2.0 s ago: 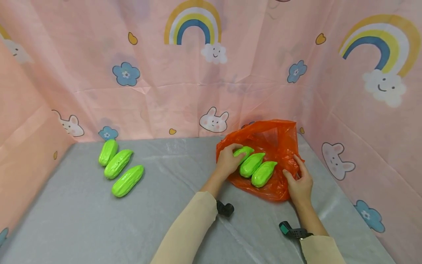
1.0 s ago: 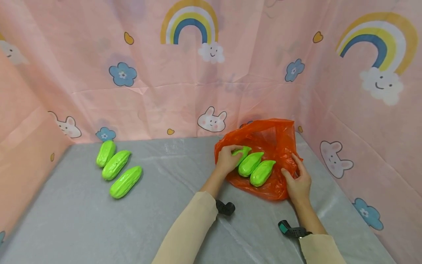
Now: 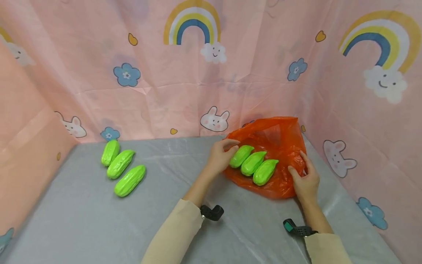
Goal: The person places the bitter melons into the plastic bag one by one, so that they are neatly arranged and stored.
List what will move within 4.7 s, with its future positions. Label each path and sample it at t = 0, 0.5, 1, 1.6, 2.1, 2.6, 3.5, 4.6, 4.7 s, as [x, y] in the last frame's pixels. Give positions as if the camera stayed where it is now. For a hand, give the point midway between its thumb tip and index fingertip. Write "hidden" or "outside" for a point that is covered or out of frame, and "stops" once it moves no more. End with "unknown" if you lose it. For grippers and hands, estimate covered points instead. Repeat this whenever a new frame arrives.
green bitter melon: [131, 180] [131, 180] [131, 180] [131, 180] [130, 179] [130, 176] [147, 169] [158, 169] [158, 169]
left hand: [244, 144] [205, 154] [162, 153] [146, 163] [149, 170] [146, 167] [157, 155] [169, 161] [170, 161]
right hand: [300, 157] [300, 155] [300, 152] [302, 151] [306, 150] [306, 149] [307, 148] [303, 149] [303, 150]

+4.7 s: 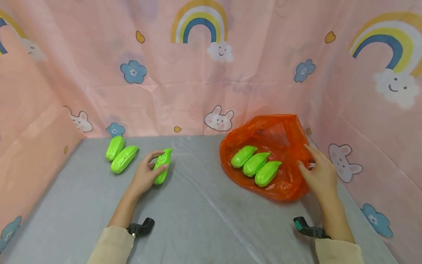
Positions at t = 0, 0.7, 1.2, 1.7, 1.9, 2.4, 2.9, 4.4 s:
green bitter melon: [162, 166] [185, 160] [205, 155] [223, 147] [233, 146] [253, 148] [256, 152] [262, 162]
left hand: [173, 159] [196, 152] [218, 147] [236, 139] [245, 138] [266, 142] [269, 145] [275, 153]
right hand: [307, 153] [308, 152] [310, 152] [310, 152] [311, 152] [314, 151] stops

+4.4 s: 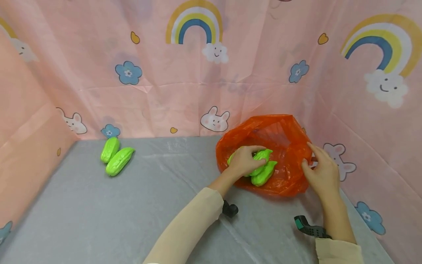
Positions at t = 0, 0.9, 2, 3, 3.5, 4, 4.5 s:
left hand: [271, 153] [270, 154] [259, 149] [210, 148] [185, 149] [164, 147] [150, 146]

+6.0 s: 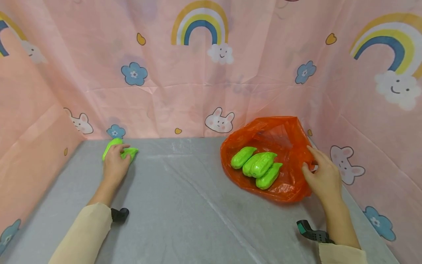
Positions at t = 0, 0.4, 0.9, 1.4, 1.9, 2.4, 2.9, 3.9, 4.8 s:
green bitter melon: [125, 158] [125, 158] [123, 159] [123, 159] [125, 159] [136, 154] [146, 154] [164, 153] [181, 151]
left hand: [135, 150] [136, 153] [137, 156] [136, 156] [137, 155] [148, 151] [158, 149] [176, 149] [191, 146]

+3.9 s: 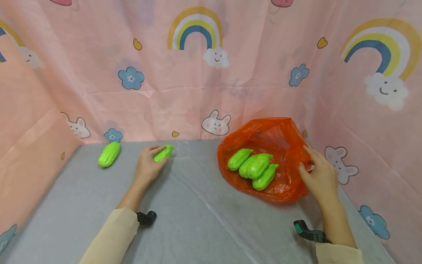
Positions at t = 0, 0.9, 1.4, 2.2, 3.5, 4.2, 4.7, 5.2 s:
green bitter melon: [161, 155] [178, 153] [186, 149] [204, 150] [234, 148] [242, 148] [245, 152] [247, 156]
left hand: [173, 151] [189, 148] [195, 145] [213, 144] [242, 143] [251, 143] [254, 146] [256, 149]

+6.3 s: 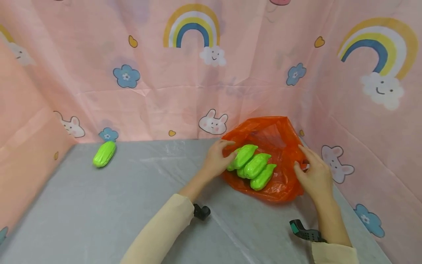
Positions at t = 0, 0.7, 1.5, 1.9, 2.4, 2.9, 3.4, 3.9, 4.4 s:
left hand: [241, 148] [213, 144] [181, 138] [169, 139] [154, 137] [132, 137] [119, 137] [119, 140] [115, 147]

